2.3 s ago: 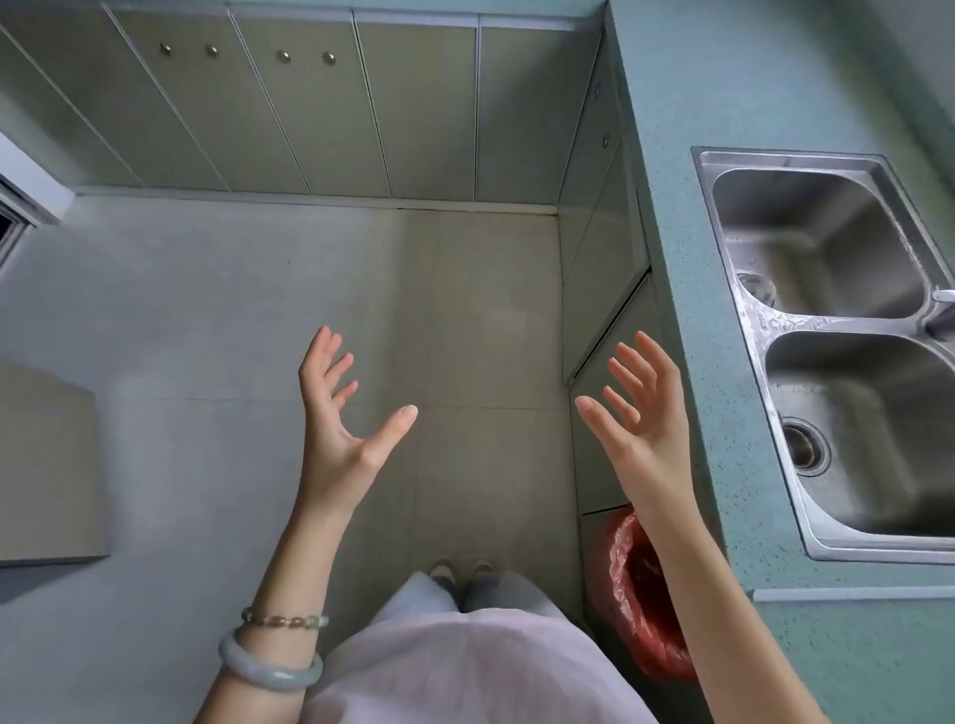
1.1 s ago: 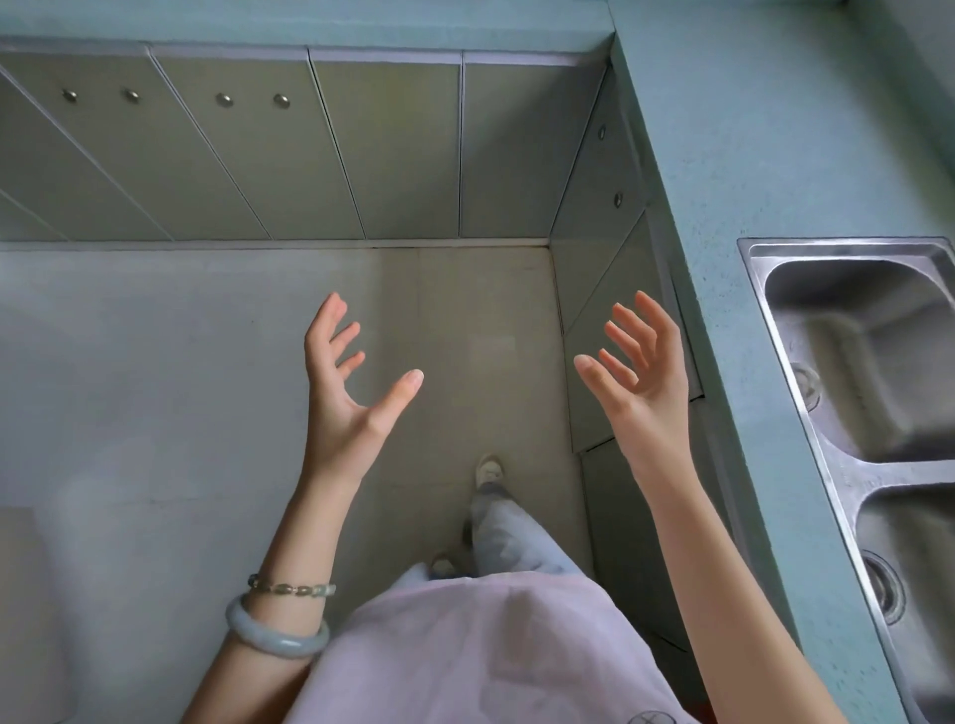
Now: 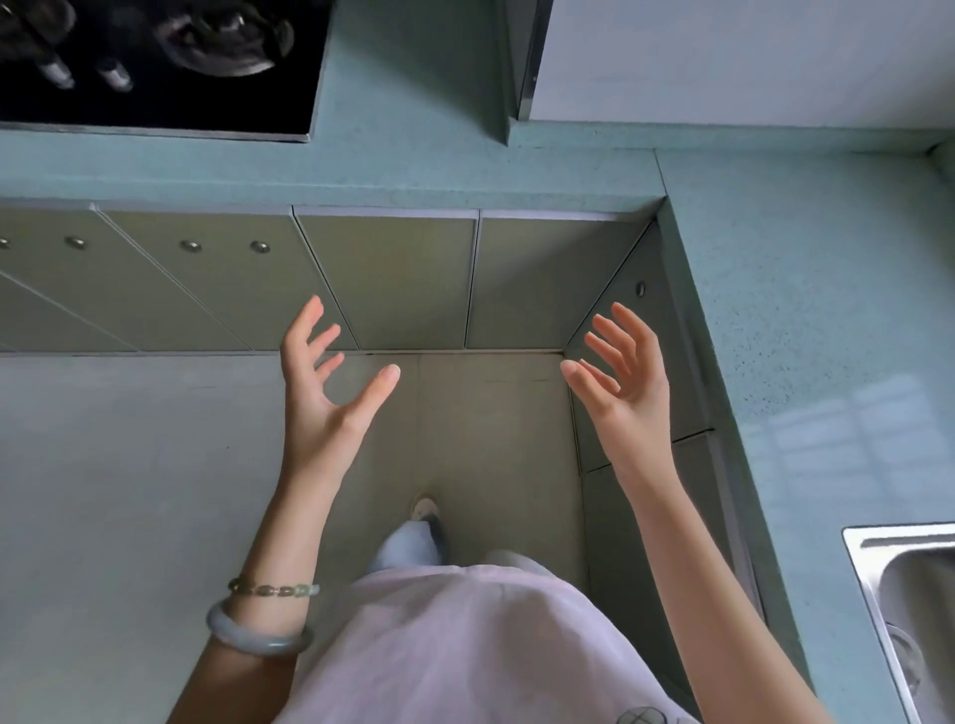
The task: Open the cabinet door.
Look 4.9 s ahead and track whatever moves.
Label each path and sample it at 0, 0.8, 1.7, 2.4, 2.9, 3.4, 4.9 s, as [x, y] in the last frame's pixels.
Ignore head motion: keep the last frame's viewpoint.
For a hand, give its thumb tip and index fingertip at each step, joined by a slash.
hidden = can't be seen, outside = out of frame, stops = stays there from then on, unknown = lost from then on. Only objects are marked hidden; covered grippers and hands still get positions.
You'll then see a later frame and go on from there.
left hand: [393, 369]/[326, 301] [435, 176]/[379, 126] [408, 146]/[367, 110] [454, 260]/[406, 212] [448, 263]/[411, 224] [436, 283]/[418, 243] [430, 251]/[435, 235]
right hand: [564, 363]/[608, 307] [565, 168]/[595, 125] [517, 156]/[548, 120] [540, 230]/[567, 192] [502, 261]/[522, 226] [482, 269]/[497, 239] [476, 265]/[470, 228]

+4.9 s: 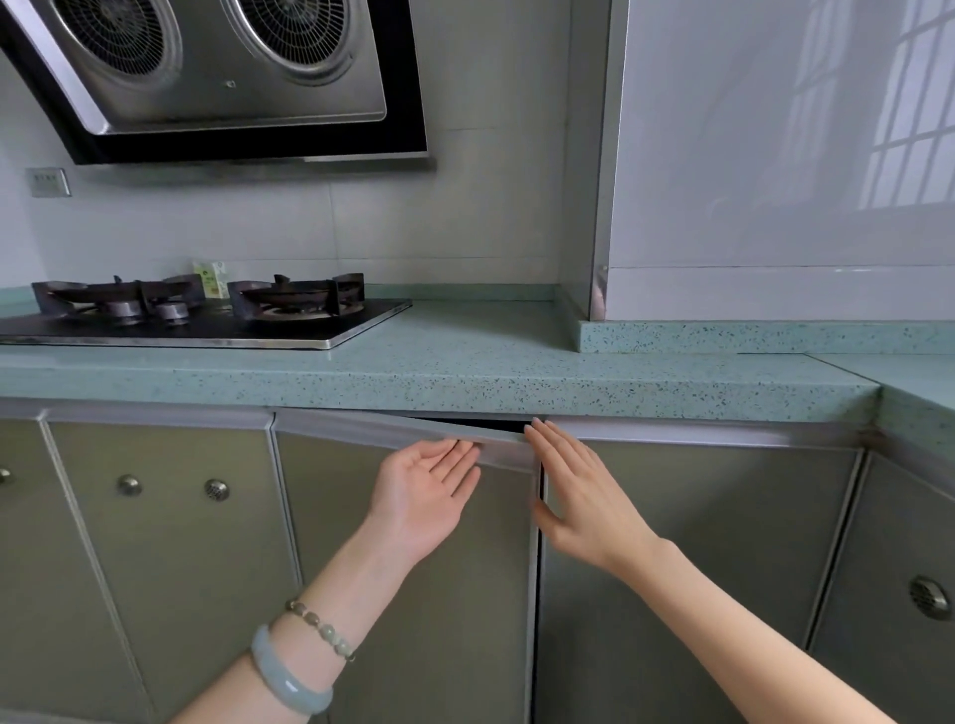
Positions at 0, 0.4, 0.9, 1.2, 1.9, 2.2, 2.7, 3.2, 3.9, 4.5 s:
olive cabinet door with silver trim: [415, 582] [394, 649] [349, 719] outside outside [186, 718] [257, 616] stops
gray-green cabinet door with silver trim: [686, 590] [686, 590] [686, 590] [686, 590] [686, 590] [686, 590] [686, 590] [675, 606] [746, 684] [928, 699]
left hand: [452, 453]/[468, 440] [398, 551]/[408, 498] [393, 685]/[320, 577] outside/[226, 659] outside [84, 707]/outside [543, 562]/[500, 505] [563, 557]/[545, 537] outside/[687, 703] outside
right hand: [540, 498]/[528, 427] [484, 569]/[464, 504] [388, 663]/[358, 577] outside/[208, 625] outside [239, 621]/[162, 552] [544, 518]/[513, 480] [554, 515]/[547, 500] [656, 701]/[650, 678] outside

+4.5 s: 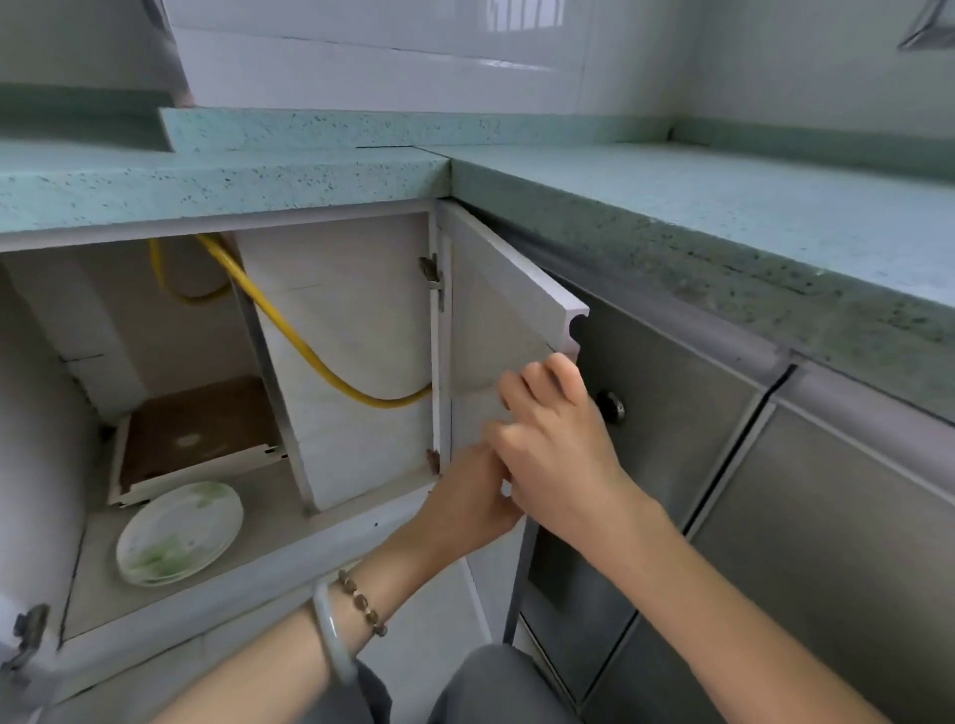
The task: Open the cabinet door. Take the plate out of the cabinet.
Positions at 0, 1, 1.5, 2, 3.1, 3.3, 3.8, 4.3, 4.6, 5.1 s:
gray-green cabinet door with silver trim: [500, 381] [593, 464] stops
white plate with green floral pattern: [181, 531] [181, 531] [181, 531] [181, 531] [184, 532] [184, 531] [172, 536] [138, 510] [73, 462] outside
left hand: [531, 478]/[529, 477] [478, 471]/[462, 430] [155, 533]/[117, 512] [93, 558]/[70, 567] [139, 573]/[132, 557] [136, 574]/[124, 556] [101, 580]/[95, 573] [34, 586]/[36, 552] outside outside
right hand: [524, 438]/[522, 437] [491, 436]/[481, 419] [294, 497]/[288, 466] [229, 500]/[233, 496] [230, 531]/[240, 517] [235, 532]/[243, 521] [239, 525]/[237, 516] [226, 490]/[233, 468] [203, 447]/[210, 416] outside/[24, 183]

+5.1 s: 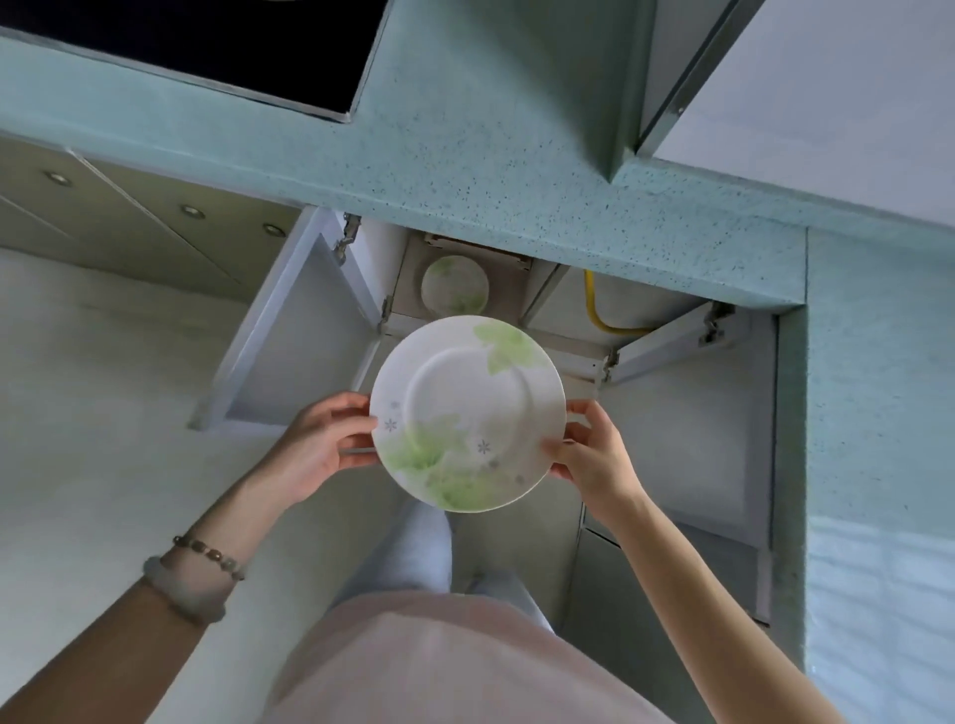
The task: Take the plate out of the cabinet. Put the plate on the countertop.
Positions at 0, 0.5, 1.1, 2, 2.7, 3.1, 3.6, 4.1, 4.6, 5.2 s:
white plate with green floral pattern: [469, 413] [450, 291] [308, 274] outside outside outside outside outside outside outside
left hand: [375, 426]/[383, 412] [336, 301]/[339, 284] [183, 343]/[184, 318] outside outside outside outside outside outside outside
right hand: [548, 449]/[550, 413] [541, 339]/[552, 296] [441, 278]/[427, 235] outside outside outside outside outside outside outside

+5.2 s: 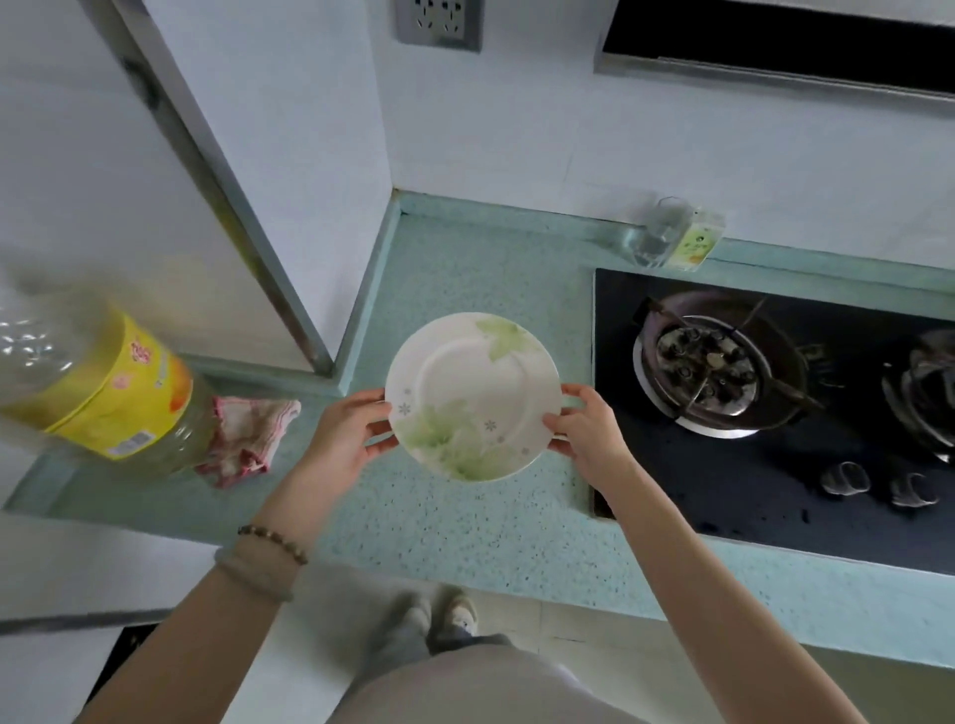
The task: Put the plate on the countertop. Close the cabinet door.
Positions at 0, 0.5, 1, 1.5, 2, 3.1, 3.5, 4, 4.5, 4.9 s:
white plate with green floral pattern: [473, 396] [468, 382] [463, 389] [461, 380] [461, 380] hidden hidden hidden hidden hidden
left hand: [391, 412]/[397, 395] [400, 381]/[410, 381] [400, 392]/[409, 388] [421, 364]/[402, 317] [464, 389]/[444, 251] outside outside unknown
right hand: [544, 420]/[552, 393] [525, 405]/[534, 385] [521, 412]/[528, 391] [507, 370]/[550, 325] [549, 391]/[646, 312] unknown

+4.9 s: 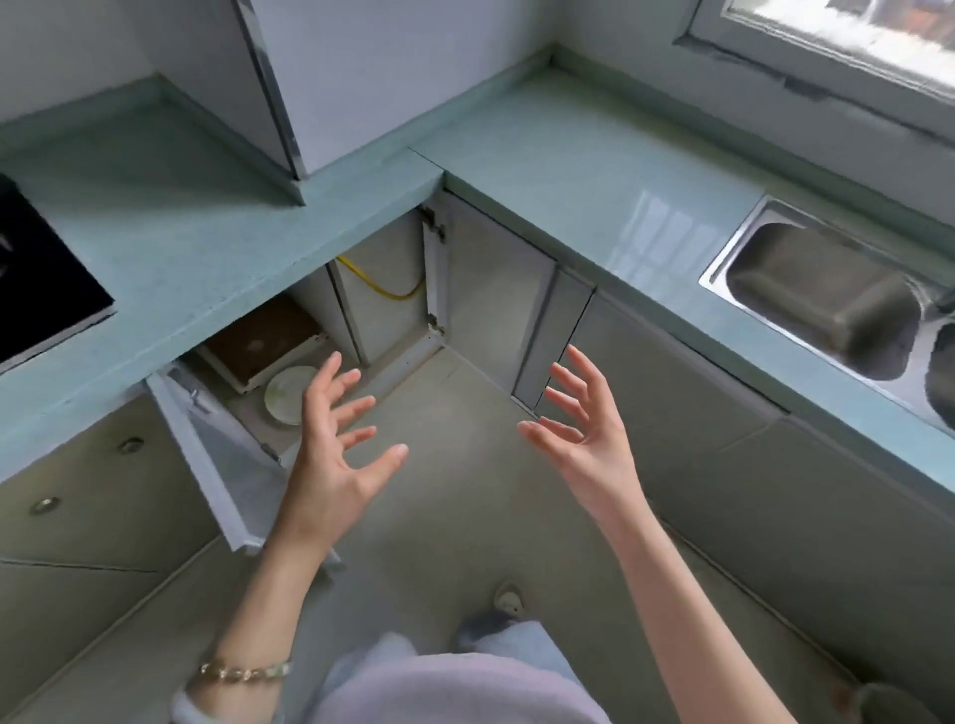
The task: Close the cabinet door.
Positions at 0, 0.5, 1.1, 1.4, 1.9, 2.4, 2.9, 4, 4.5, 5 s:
olive cabinet door with silver trim: [239, 478] [239, 478] [239, 478] [239, 478] [239, 478] [239, 478] [239, 478] [269, 490] [315, 454] [320, 402]
left hand: [401, 451]/[345, 357] [375, 399]/[294, 342] [314, 301]/[242, 258] [340, 321]/[274, 294] [357, 378]/[315, 364] [356, 400]/[322, 384] [333, 479]/[298, 474] [297, 539]/[282, 547] [365, 459]/[350, 464] [379, 371]/[345, 365]
right hand: [520, 425]/[565, 346] [467, 324]/[474, 257] [378, 232]/[376, 181] [382, 260]/[374, 218] [384, 335]/[375, 299] [379, 353]/[366, 318] [324, 423]/[288, 403] [284, 502]/[260, 529] [346, 421]/[335, 440] [369, 328]/[356, 331]

